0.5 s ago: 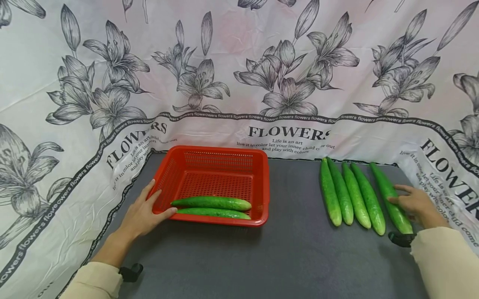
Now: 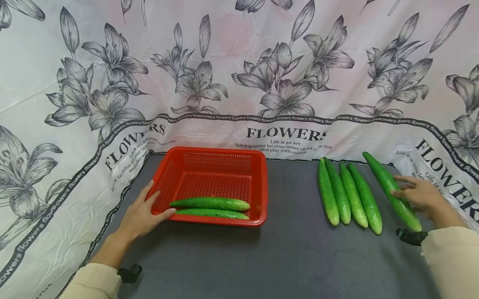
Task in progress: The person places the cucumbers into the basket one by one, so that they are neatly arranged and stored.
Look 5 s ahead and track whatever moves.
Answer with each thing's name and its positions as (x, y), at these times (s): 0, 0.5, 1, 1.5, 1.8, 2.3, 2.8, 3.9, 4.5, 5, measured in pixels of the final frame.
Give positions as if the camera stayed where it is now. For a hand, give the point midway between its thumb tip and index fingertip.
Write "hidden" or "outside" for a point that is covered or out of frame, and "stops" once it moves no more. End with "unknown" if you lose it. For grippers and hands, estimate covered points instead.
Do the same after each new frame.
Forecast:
green cucumber: hidden (391, 187) (383, 179) (367, 171) (353, 168) (326, 160) (293, 157) (230, 159) (211, 164) (206, 172)

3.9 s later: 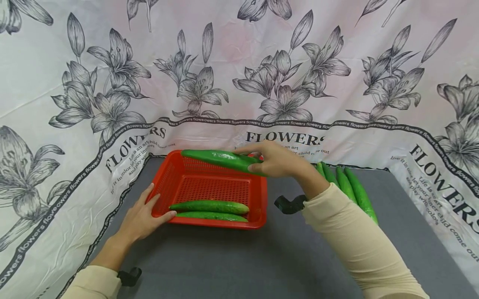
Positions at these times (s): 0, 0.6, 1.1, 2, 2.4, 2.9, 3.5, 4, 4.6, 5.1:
green cucumber: (232, 161) (213, 166) (207, 174) (211, 190) (212, 194) stops
right hand: (243, 161) (222, 165) (215, 173) (217, 188) (217, 191) (215, 188) (211, 177) (221, 171) (250, 163) (275, 157)

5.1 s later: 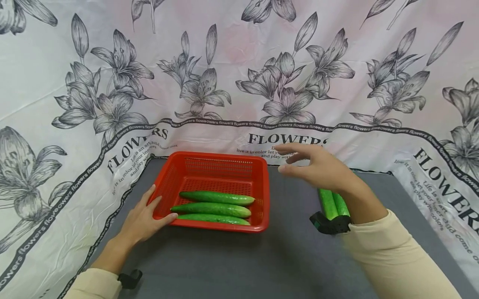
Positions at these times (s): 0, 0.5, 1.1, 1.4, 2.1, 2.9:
right hand: (279, 160) (308, 157) (346, 155) (361, 157) (372, 166) (374, 179)

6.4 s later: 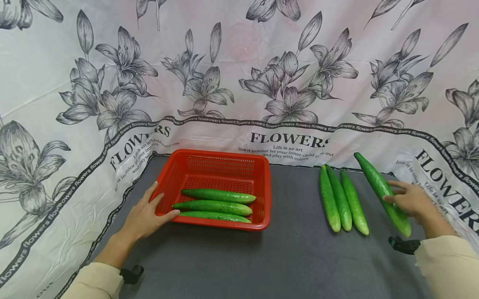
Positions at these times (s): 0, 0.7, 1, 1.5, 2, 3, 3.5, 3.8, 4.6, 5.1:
green cucumber: hidden (373, 179) (366, 174) (348, 166) (328, 154) (266, 149) (235, 156) (225, 160) (216, 176) (214, 182)

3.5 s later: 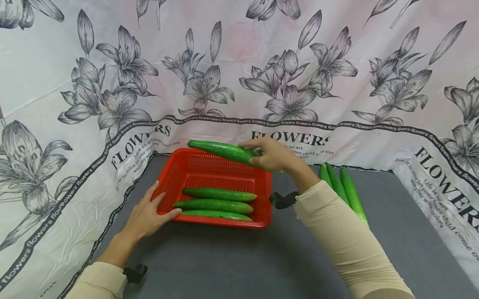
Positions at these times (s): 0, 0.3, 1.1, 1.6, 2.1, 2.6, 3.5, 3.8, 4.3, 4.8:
green cucumber: (237, 154) (226, 159) (217, 174) (215, 180) (217, 183) (221, 183) stops
right hand: (248, 153) (235, 158) (225, 173) (226, 179) (227, 180) (225, 176) (242, 164) (259, 162) (302, 167) (339, 175)

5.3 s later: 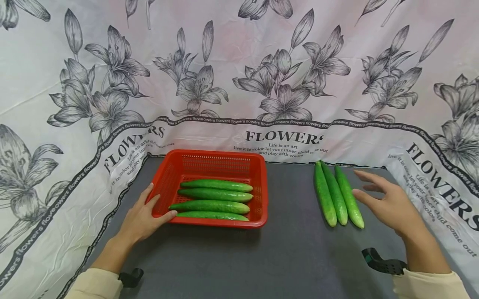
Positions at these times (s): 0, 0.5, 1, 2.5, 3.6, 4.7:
green cucumber: (349, 197) (349, 197) (349, 197) (350, 196) (362, 197) (365, 185)
right hand: (356, 179) (364, 179) (360, 180) (353, 191) (363, 194) (363, 182)

